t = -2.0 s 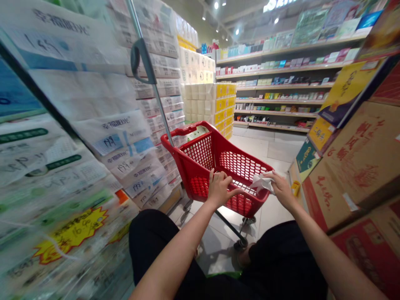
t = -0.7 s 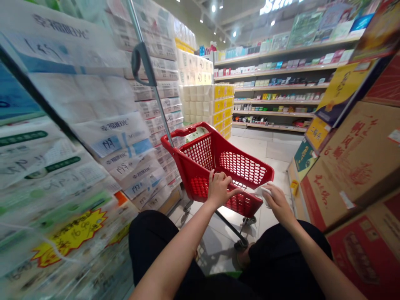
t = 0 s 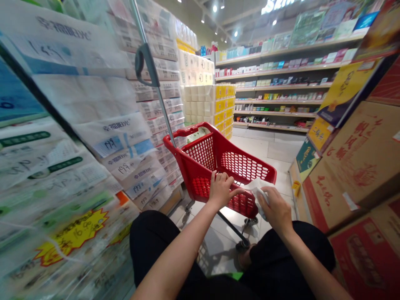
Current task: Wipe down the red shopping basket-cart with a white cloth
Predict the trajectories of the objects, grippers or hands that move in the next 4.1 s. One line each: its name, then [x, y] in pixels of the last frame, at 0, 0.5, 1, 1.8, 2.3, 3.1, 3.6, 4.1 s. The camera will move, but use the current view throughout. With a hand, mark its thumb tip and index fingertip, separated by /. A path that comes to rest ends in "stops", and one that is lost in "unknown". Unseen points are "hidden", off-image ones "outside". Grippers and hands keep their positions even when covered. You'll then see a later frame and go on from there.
red shopping cart: [221, 168] [221, 167] [221, 167] [223, 167] [224, 165] [229, 167] [225, 165] [224, 166]
white cloth: [258, 193] [241, 189] [238, 192] [216, 175] [210, 170] [196, 160] [225, 173] [197, 162]
left hand: [243, 190]/[233, 184] [230, 184]/[236, 178] [227, 182]/[231, 180] [228, 180]/[231, 177] [225, 173]/[225, 171] [205, 165]/[207, 159] [229, 180]/[235, 171] [204, 171]/[210, 162]
right hand: [260, 195]/[259, 192] [246, 198]/[238, 185] [250, 197]/[246, 188] [248, 196]/[250, 186] [236, 183]/[240, 178] [241, 185]/[245, 179] [238, 189]/[240, 181] [233, 187]/[237, 180]

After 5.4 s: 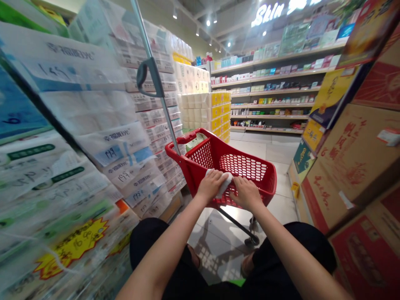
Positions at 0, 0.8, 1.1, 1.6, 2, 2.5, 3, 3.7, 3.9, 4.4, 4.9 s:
white cloth: [223, 183] [209, 179] [232, 182] [221, 189] [235, 192] [259, 200] [222, 189] [254, 199] [239, 194] [232, 190] [250, 199]
left hand: [223, 183]/[229, 177] [222, 180]/[225, 175] [232, 187]/[240, 174] [217, 179]/[219, 169] [213, 178]/[214, 167] [214, 179]/[213, 175] [215, 180]/[213, 176] [213, 177]/[210, 172] stops
right hand: [233, 191]/[234, 184] [233, 190]/[236, 182] [237, 187]/[239, 174] [219, 177]/[220, 176] [235, 183]/[240, 184] [259, 191]/[265, 193] [220, 181]/[225, 181] [255, 191]/[260, 193] [237, 186]/[242, 186] [230, 188]/[232, 183] [250, 195]/[253, 190]

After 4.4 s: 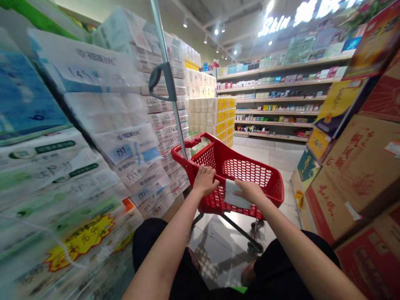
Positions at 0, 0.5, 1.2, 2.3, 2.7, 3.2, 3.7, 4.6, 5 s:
white cloth: [237, 194] [254, 204] [250, 201] [256, 208] [247, 212] [264, 208] [241, 218] [224, 212] [252, 207]
left hand: [217, 180]/[215, 175] [218, 181]/[216, 175] [214, 177]/[213, 174] [236, 202]/[240, 191] [234, 205]/[235, 193] [235, 201]/[233, 197] [228, 196]/[223, 197] [220, 188]/[221, 190] [216, 188]/[216, 190]
right hand: [235, 192]/[237, 187] [254, 199]/[257, 195] [251, 199]/[255, 196] [257, 203]/[254, 199] [249, 208]/[250, 207] [263, 207]/[259, 203] [244, 212]/[245, 214] [227, 210]/[229, 210] [255, 205]/[253, 202]

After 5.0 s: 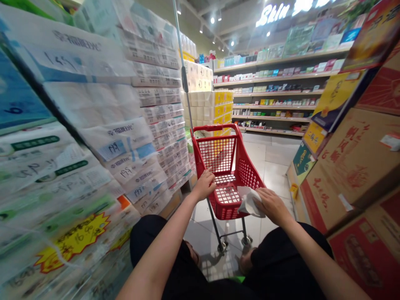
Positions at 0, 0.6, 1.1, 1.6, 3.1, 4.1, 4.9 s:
red shopping cart: [225, 171] [225, 167] [223, 165] [225, 165] [218, 165] stops
white cloth: [251, 202] [224, 200] [246, 193] [223, 196] [208, 199] [228, 200] [225, 200]
left hand: [214, 184]/[215, 186] [221, 188]/[224, 188] [227, 193]/[227, 187] [230, 195]/[231, 185] [210, 196]/[210, 195] [218, 192]/[224, 186] [216, 196]/[213, 198]
right hand: [253, 200]/[252, 196] [224, 197]/[225, 193] [252, 191]/[248, 184] [225, 203]/[222, 192] [228, 198]/[229, 193] [232, 192]/[229, 181] [228, 195]/[229, 197]

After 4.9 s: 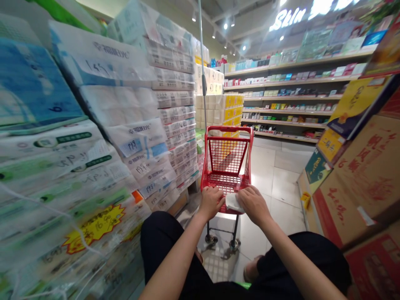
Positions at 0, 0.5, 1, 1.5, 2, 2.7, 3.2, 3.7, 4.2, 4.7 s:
red shopping cart: [227, 168] [226, 169] [226, 169] [228, 171] [227, 171] [229, 171] [230, 172] [234, 172] [241, 173] [244, 174]
white cloth: [234, 202] [243, 199] [241, 190] [245, 186] [242, 200] [244, 188] [242, 206] [230, 205] [241, 214] [252, 222]
left hand: [225, 198]/[222, 199] [225, 198]/[221, 199] [225, 199]/[219, 199] [226, 201]/[220, 202] [226, 200]/[220, 202] [227, 201]/[221, 201] [227, 202]/[222, 204] [228, 201]/[228, 195] [231, 201]/[233, 196] [255, 213]/[252, 206]
right hand: [237, 197]/[238, 199] [245, 193]/[240, 190] [249, 196]/[241, 193] [248, 185]/[244, 184] [246, 204]/[239, 196] [249, 187]/[243, 182] [243, 203]/[240, 201] [235, 206]/[231, 198] [247, 217]/[239, 204] [258, 208]/[250, 202]

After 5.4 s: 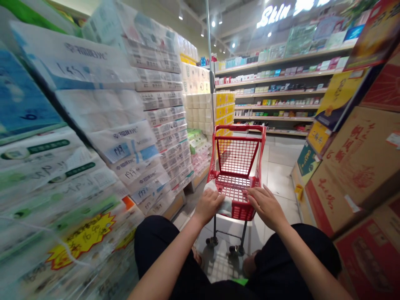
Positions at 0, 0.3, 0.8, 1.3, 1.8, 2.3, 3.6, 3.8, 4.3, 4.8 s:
white cloth: [217, 198] [227, 206] [213, 196] [221, 200] [231, 215] [249, 186] [250, 177] [250, 184] [243, 205] [233, 209]
left hand: [222, 201]/[224, 198] [242, 206]/[240, 202] [215, 199]/[218, 196] [241, 209]/[243, 197] [224, 198]/[225, 199] [225, 199]/[220, 203] [226, 201]/[220, 205] [227, 203]/[220, 204] [230, 202]/[224, 203] [227, 199]/[223, 184]
right hand: [251, 199]/[244, 192] [245, 198]/[240, 197] [248, 200]/[239, 191] [238, 200]/[235, 184] [228, 205]/[230, 203] [254, 185]/[247, 181] [255, 175]/[250, 172] [254, 185]/[247, 180] [239, 210]/[235, 198] [247, 202]/[242, 186]

